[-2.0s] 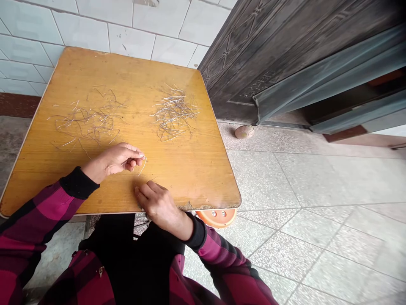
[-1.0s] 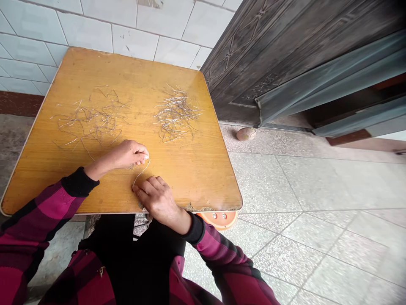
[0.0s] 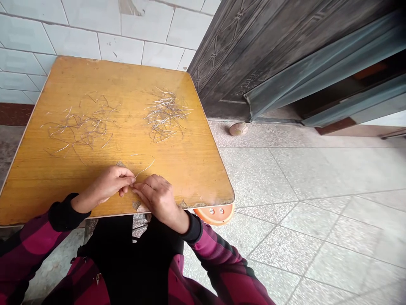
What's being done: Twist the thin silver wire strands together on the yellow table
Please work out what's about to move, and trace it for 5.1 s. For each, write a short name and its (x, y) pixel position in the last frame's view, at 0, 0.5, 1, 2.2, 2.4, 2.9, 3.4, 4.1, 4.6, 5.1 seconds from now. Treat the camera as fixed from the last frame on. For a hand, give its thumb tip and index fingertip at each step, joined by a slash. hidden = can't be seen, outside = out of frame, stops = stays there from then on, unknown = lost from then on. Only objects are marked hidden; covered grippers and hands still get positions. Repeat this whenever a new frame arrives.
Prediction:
thin silver wire strand: (138, 174) (140, 178) (141, 176) (146, 173) (144, 169) (144, 168) (139, 166) (144, 173) (140, 176) (137, 173)
left hand: (135, 179)/(133, 186) (136, 182)/(133, 188) (135, 180)/(135, 186) (138, 184)/(135, 189) (137, 181)/(133, 186) (138, 181)/(134, 185) (135, 180)/(131, 184) (139, 182)/(134, 187) (130, 159)/(131, 163) (129, 158)/(130, 162)
right hand: (135, 190)/(135, 188) (143, 177)/(141, 175) (148, 171)/(147, 171) (159, 160)/(157, 162) (158, 160)/(156, 162) (138, 190)/(137, 187) (151, 184)/(146, 184) (147, 158)/(142, 160) (143, 160)/(142, 163) (143, 158)/(141, 160)

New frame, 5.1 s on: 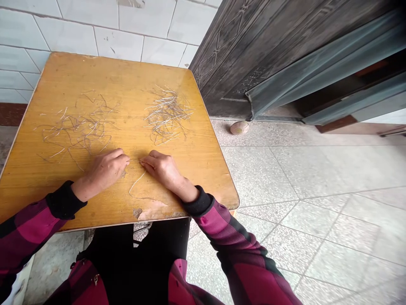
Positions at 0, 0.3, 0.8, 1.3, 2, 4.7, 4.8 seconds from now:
left hand: (128, 162)/(129, 167) (124, 161)/(126, 159) (137, 193)/(141, 176) (135, 193)/(138, 174) (76, 125)/(77, 124) (56, 156)/(55, 163) (52, 148)/(56, 155)
right hand: (143, 162)/(141, 164) (151, 157)/(149, 158) (161, 200)/(157, 192) (161, 214)/(158, 199) (161, 207)/(160, 199) (145, 154)/(143, 153) (145, 153)/(143, 153)

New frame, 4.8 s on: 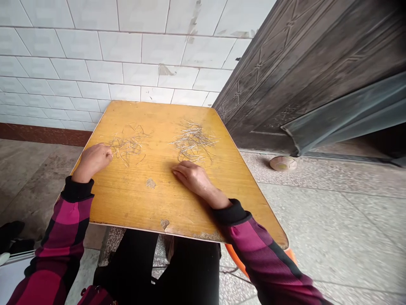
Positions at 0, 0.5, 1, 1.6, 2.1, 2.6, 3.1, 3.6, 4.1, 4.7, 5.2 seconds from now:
thin silver wire strand: hidden (119, 150) (138, 155) (167, 164) (160, 175) (149, 161) (151, 170) (151, 168) (150, 176) (146, 173) (146, 160)
left hand: (108, 156)/(109, 162) (121, 148)/(119, 152) (134, 151)/(132, 155) (139, 167)/(136, 170) (147, 174)/(143, 177) (142, 166)/(141, 170) (145, 173)/(145, 178) (143, 171)/(141, 177) (148, 177)/(148, 181) (144, 167)/(142, 173) (141, 159)/(139, 160)
right hand: (175, 170)/(173, 171) (175, 171)/(172, 172) (141, 165)/(141, 166) (164, 149)/(165, 154) (156, 157)/(156, 162) (152, 171)/(153, 176) (155, 168)/(157, 175) (154, 173)/(154, 171) (151, 178)/(149, 176) (149, 181)/(146, 182) (155, 170)/(149, 166)

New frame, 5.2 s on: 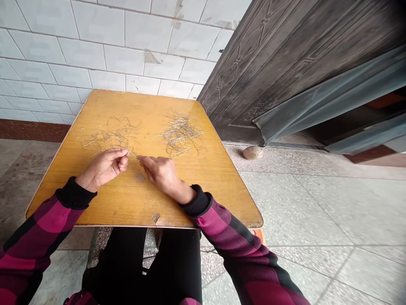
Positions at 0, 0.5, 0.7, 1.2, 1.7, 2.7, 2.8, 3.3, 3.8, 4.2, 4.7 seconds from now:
thin silver wire strand: (133, 153) (127, 153) (120, 151) (128, 154) (156, 190) (145, 192) (143, 192) (144, 194) (148, 195) (157, 192) (155, 194)
left hand: (129, 153)/(125, 154) (118, 147)/(115, 147) (109, 142)/(107, 141) (111, 146)/(108, 143) (145, 169)/(141, 175) (146, 175)/(146, 179) (147, 176)/(146, 181) (150, 185)/(150, 190) (157, 184)/(154, 190) (145, 171)/(143, 174) (148, 194)/(142, 200)
right hand: (143, 164)/(137, 159) (136, 162)/(132, 165) (135, 164)/(132, 167) (150, 171)/(149, 175) (196, 191)/(187, 188) (147, 209)/(145, 206) (145, 211)/(143, 207) (137, 210)/(136, 210) (146, 212)/(141, 210) (154, 205)/(148, 204) (156, 198)/(150, 198)

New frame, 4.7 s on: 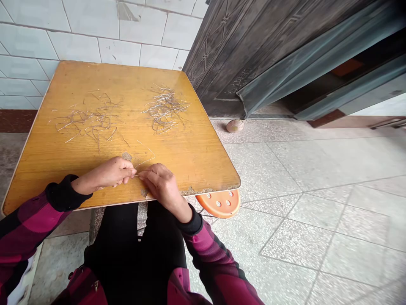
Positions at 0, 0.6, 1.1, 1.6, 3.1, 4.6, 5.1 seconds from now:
thin silver wire strand: (142, 172) (142, 158) (139, 156) (144, 159) (145, 160) (145, 164) (147, 165)
left hand: (135, 173)/(130, 179) (134, 169)/(128, 177) (132, 168)/(125, 177) (132, 168)/(126, 178) (138, 174)/(131, 179) (139, 174)/(145, 163) (140, 176)/(145, 164)
right hand: (143, 176)/(138, 176) (154, 176)/(150, 173) (165, 173)/(164, 178) (149, 145)/(153, 154) (150, 150)/(147, 150) (153, 178)/(147, 160) (157, 178)/(154, 152)

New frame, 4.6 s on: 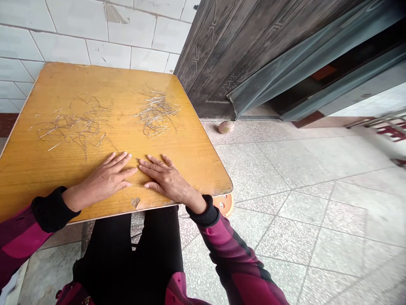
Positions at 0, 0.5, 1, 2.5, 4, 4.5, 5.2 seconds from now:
thin silver wire strand: hidden hidden hidden hidden hidden (92, 136) (118, 156)
left hand: (129, 181)/(136, 169) (130, 184)/(136, 170) (131, 178)/(135, 161) (76, 138)/(78, 139) (89, 146)/(92, 142) (77, 139)/(81, 136) (107, 155)/(108, 162)
right hand: (144, 186)/(137, 166) (147, 185)/(144, 158) (155, 175)/(156, 151) (160, 189)/(156, 185) (158, 134)/(158, 137) (102, 136)/(103, 138) (132, 152)/(128, 154)

